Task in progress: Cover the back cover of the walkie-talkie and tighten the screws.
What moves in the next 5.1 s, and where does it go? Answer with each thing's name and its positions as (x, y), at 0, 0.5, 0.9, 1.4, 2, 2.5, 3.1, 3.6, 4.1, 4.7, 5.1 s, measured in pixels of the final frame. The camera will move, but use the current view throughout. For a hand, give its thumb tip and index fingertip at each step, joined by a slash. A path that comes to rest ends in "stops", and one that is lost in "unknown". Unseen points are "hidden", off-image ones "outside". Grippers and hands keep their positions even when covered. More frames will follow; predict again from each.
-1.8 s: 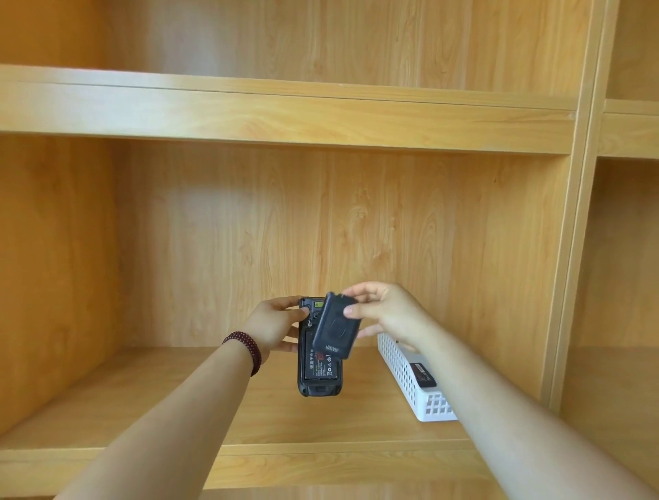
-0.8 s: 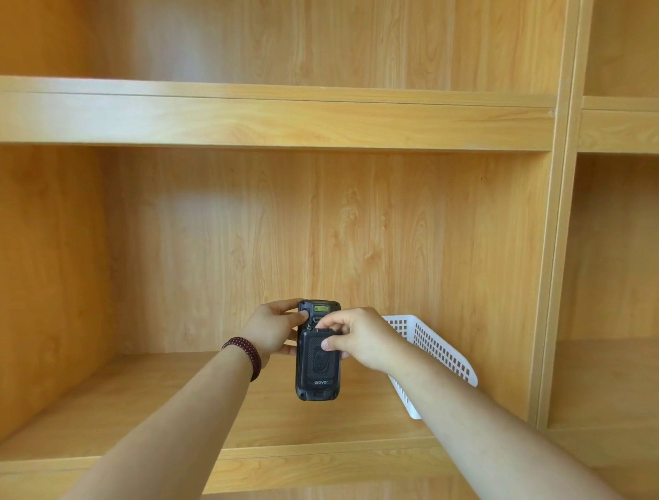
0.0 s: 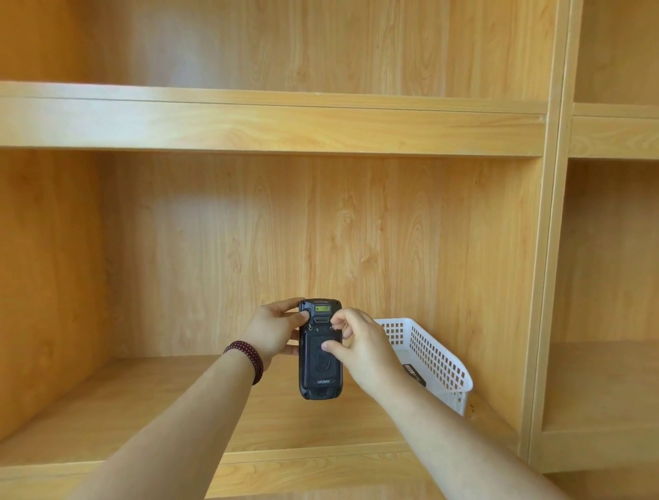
black walkie-talkie: (320, 349) (321, 343) (322, 341) (322, 340) (319, 343) (317, 342) (316, 342) (316, 334) (321, 336) (324, 337) (326, 336)
black back cover: (322, 358) (322, 352) (324, 349) (323, 347) (320, 350) (318, 350) (317, 350) (317, 343) (321, 344) (325, 345) (327, 344)
left hand: (307, 314)/(308, 301) (309, 306)/(308, 296) (315, 331)/(310, 295) (313, 327)/(310, 294) (310, 333)/(307, 295) (309, 333)/(304, 294) (307, 333)/(304, 294) (306, 325)/(301, 288) (311, 327)/(305, 290) stops
right hand: (323, 341)/(331, 323) (325, 333)/(322, 331) (327, 326)/(323, 327) (327, 327)/(323, 328) (324, 332)/(331, 314) (332, 329)/(330, 314) (331, 329)/(324, 304) (332, 323)/(330, 304) (334, 326)/(328, 296) (337, 325)/(340, 311) (336, 328)/(335, 306)

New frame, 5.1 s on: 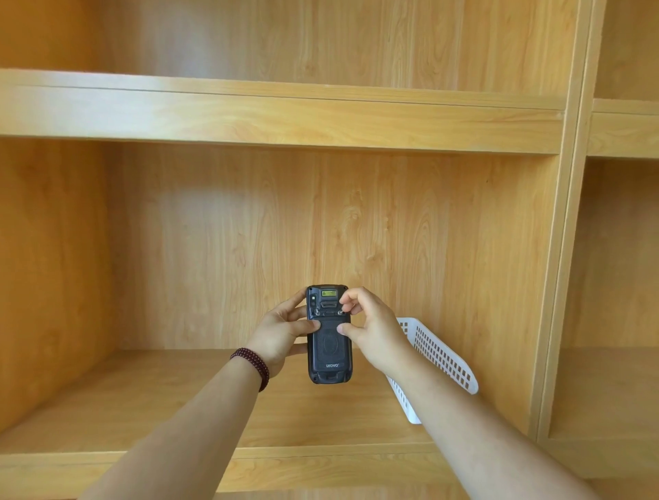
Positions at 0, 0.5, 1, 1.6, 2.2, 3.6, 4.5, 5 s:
left hand: (319, 326)/(311, 290) (321, 326)/(316, 291) (319, 325)/(314, 290) (320, 320)/(314, 286) (321, 324)/(315, 289) (317, 324)/(317, 313) (318, 323)/(315, 317) (321, 317)/(315, 305)

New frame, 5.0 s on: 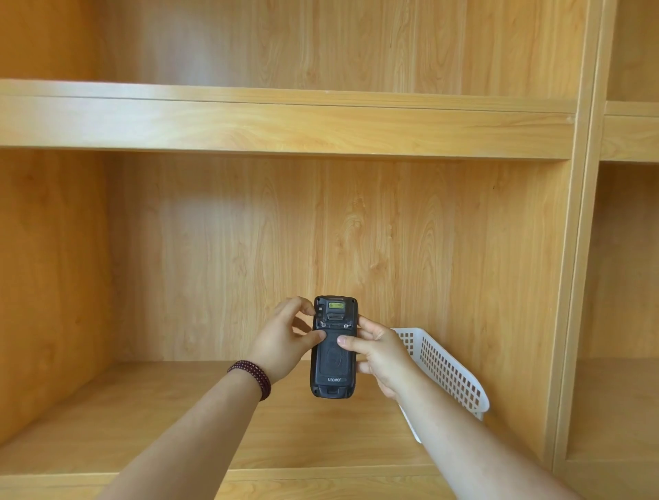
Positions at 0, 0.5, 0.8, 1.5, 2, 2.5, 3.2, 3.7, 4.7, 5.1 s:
left hand: (323, 330)/(316, 318) (318, 329)/(319, 311) (317, 330)/(318, 311) (318, 333)/(317, 312) (323, 323)/(321, 323) (323, 333)/(319, 317) (326, 372)/(314, 313) (315, 339)/(316, 337) (323, 344)/(317, 342) (320, 357)/(317, 342)
right hand: (336, 341)/(338, 316) (335, 342)/(337, 315) (334, 343)/(336, 316) (333, 342)/(336, 316) (331, 331)/(327, 315) (328, 330)/(327, 313) (327, 351)/(323, 329) (330, 349)/(324, 337) (329, 338)/(324, 337) (328, 361)/(322, 344)

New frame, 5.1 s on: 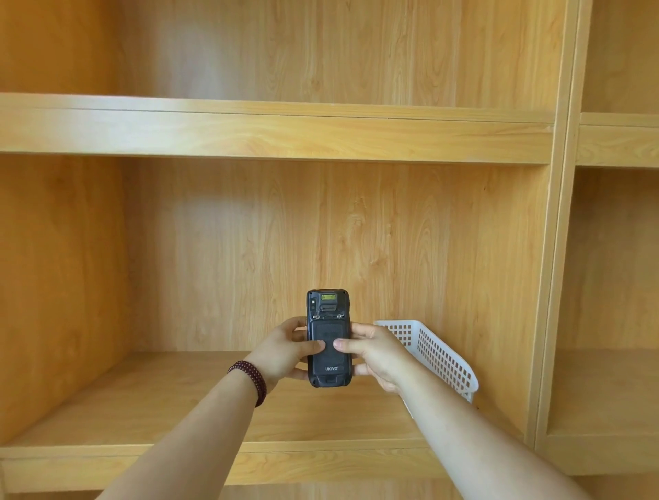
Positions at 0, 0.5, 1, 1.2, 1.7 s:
black walkie-talkie: (329, 338) (327, 353) (327, 377) (326, 379) (326, 385)
black back cover: (329, 345) (327, 357) (328, 380) (326, 382) (326, 388)
left hand: (325, 341)/(322, 329) (320, 347)/(316, 349) (321, 370)/(315, 375) (320, 369)/(313, 378) (320, 374)/(308, 381)
right hand: (333, 346)/(327, 331) (334, 345)/(330, 344) (335, 366)/(339, 377) (332, 370)/(336, 379) (336, 377)/(340, 388)

